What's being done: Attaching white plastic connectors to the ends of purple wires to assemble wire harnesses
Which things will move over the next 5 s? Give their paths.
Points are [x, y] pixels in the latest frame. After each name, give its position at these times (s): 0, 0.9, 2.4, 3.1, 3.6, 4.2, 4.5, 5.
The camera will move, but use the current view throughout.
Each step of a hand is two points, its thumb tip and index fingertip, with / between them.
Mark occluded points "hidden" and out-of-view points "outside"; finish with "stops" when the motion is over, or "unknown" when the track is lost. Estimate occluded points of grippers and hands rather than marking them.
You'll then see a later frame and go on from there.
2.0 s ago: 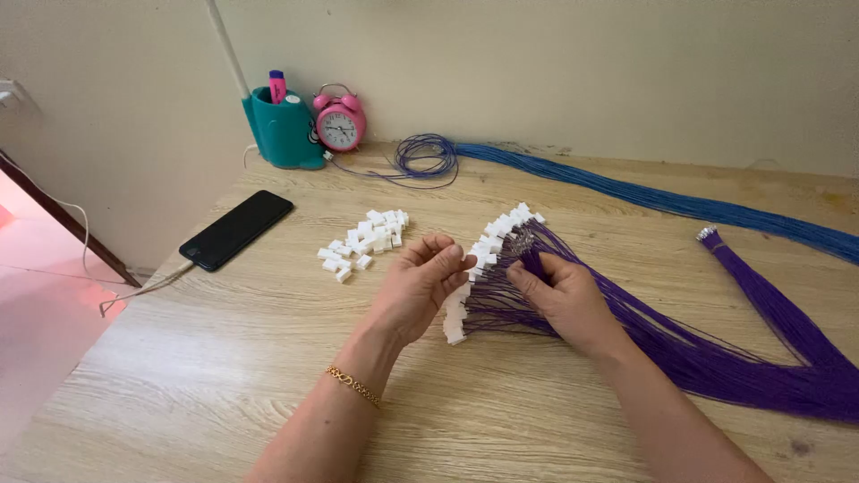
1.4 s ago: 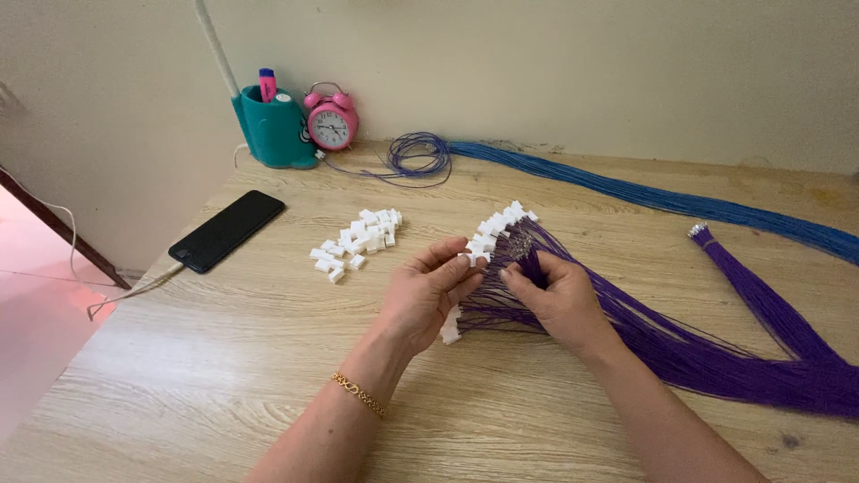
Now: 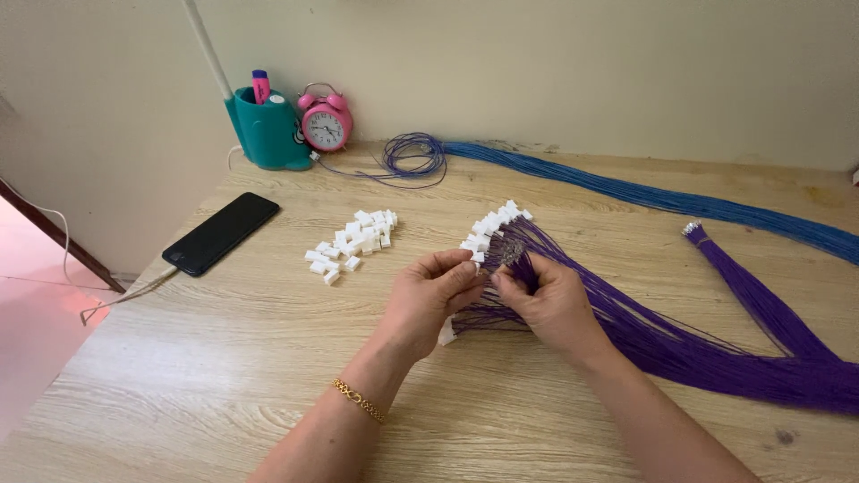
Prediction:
left hand: [472, 265]/[469, 257] [481, 272]/[478, 265] [460, 254]/[468, 256] [356, 266]/[352, 261] [457, 251]/[456, 231] [479, 278]/[480, 255] stops
right hand: [494, 279]/[496, 276] [492, 273]/[494, 275] [503, 267]/[507, 275] [503, 265]/[506, 268] [506, 264]/[509, 263] [504, 278]/[508, 273] stops

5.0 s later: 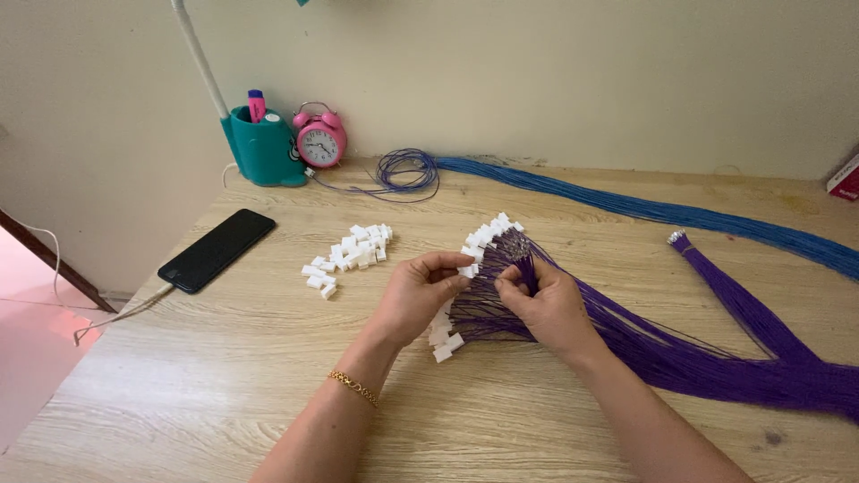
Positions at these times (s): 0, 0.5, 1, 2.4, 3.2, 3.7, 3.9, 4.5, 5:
purple wire bundle with fanned ends: [619, 330] [618, 329] [620, 326] [618, 328] [623, 326] [624, 319] [622, 317] [617, 306] [628, 305]
left hand: [474, 286]/[474, 262] [478, 288]/[479, 266] [469, 278]/[475, 265] [481, 274]/[480, 268] [488, 273]/[489, 271] [498, 259]/[501, 257] [493, 258]/[499, 258] [496, 261]/[498, 261] [498, 264]/[493, 269]
right hand: [499, 285]/[502, 282] [491, 293]/[497, 290] [498, 274]/[499, 280] [500, 275]/[500, 282] [495, 283]/[496, 284] [505, 267]/[508, 270] [505, 272]/[507, 275] [511, 262]/[526, 281] [510, 267]/[532, 287]

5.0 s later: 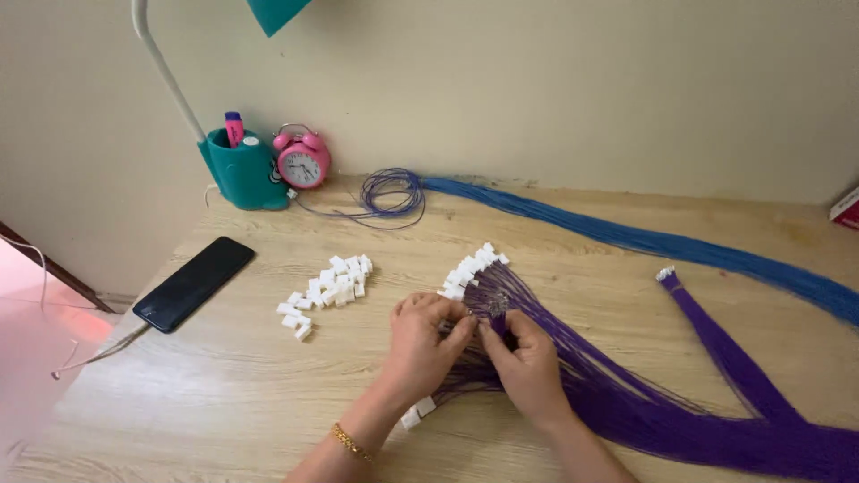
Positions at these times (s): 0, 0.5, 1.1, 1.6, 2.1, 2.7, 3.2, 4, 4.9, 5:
purple wire bundle with fanned ends: [604, 377] [600, 393] stops
left hand: [473, 321]/[468, 325] [466, 333]/[467, 333] [456, 326]/[461, 328] [453, 328]/[458, 333] [455, 327]/[459, 331] [460, 336]/[464, 335] [460, 333]/[462, 336] [463, 336]/[464, 336] [455, 330]/[464, 330] [454, 330]/[463, 331]
right hand: [485, 325]/[506, 350] [489, 333]/[487, 342] [478, 334]/[482, 343] [478, 336]/[480, 342] [476, 337]/[477, 343] [474, 335]/[481, 341] [477, 331]/[483, 341] [475, 325]/[473, 331] stops

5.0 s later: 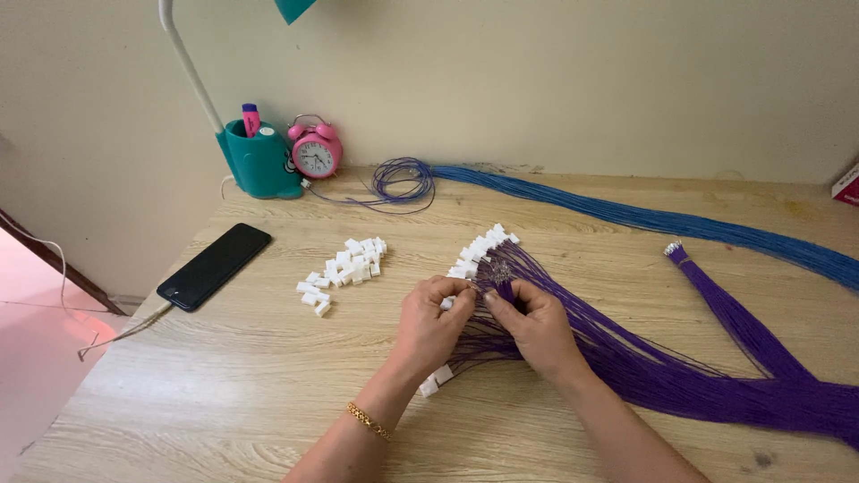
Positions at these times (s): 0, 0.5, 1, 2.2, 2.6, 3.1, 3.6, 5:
white plastic connector: hidden hidden hidden hidden [437, 265] [453, 274] [458, 277] [464, 280]
left hand: [469, 292]/[477, 293] [469, 293]/[478, 293] [460, 285]/[469, 283] [319, 306]/[326, 302] [430, 266]/[436, 253] [445, 278]/[452, 264] [455, 280]/[461, 264] [459, 282]/[464, 271]
right hand: [488, 295]/[491, 301] [491, 295]/[493, 301] [506, 276]/[502, 294] [495, 288]/[494, 295] [493, 290]/[497, 288] [486, 291]/[490, 292] [486, 293]/[489, 292] [485, 302]/[489, 298]

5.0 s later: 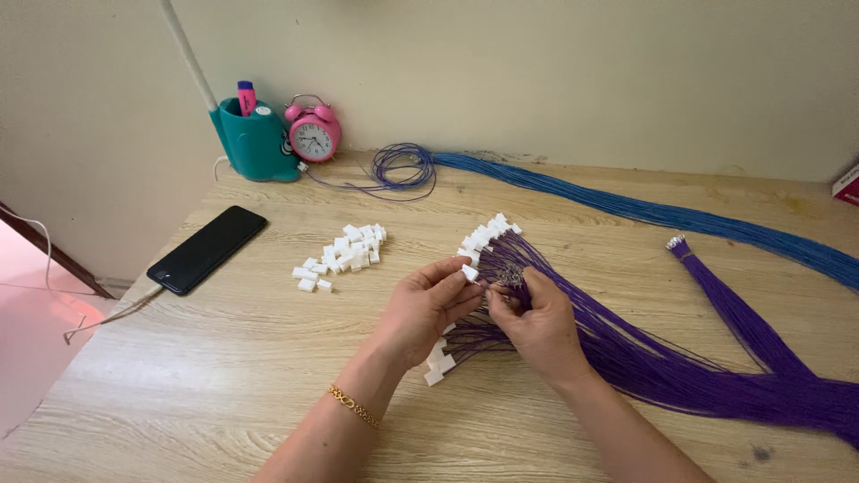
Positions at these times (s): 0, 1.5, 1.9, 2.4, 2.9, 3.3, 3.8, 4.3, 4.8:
white plastic connector: [325, 286] [325, 286] [325, 286] [325, 286] [325, 286] [325, 286] [362, 283] [403, 281] [448, 278]
left hand: [465, 274]/[470, 263] [471, 281]/[471, 265] [478, 289]/[476, 272] [472, 287]/[476, 265] [464, 282]/[469, 275] [467, 278]/[470, 272] [363, 269]/[363, 259] [351, 276]/[353, 266] [456, 287]/[455, 264]

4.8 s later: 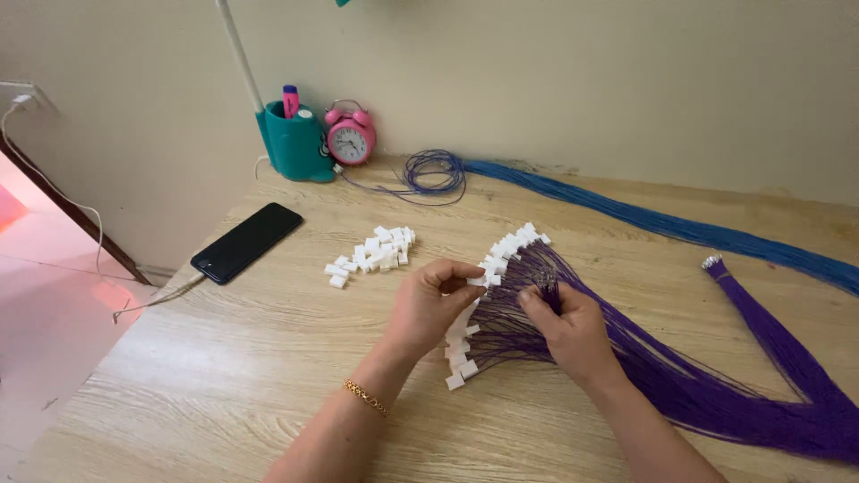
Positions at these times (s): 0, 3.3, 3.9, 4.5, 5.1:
purple wire bundle with fanned ends: [643, 357] hidden hidden [532, 299] [531, 300]
left hand: [483, 291]/[483, 269] [505, 310]/[503, 296] [500, 296]/[499, 291] [394, 271]/[386, 259] [343, 288]/[344, 271]

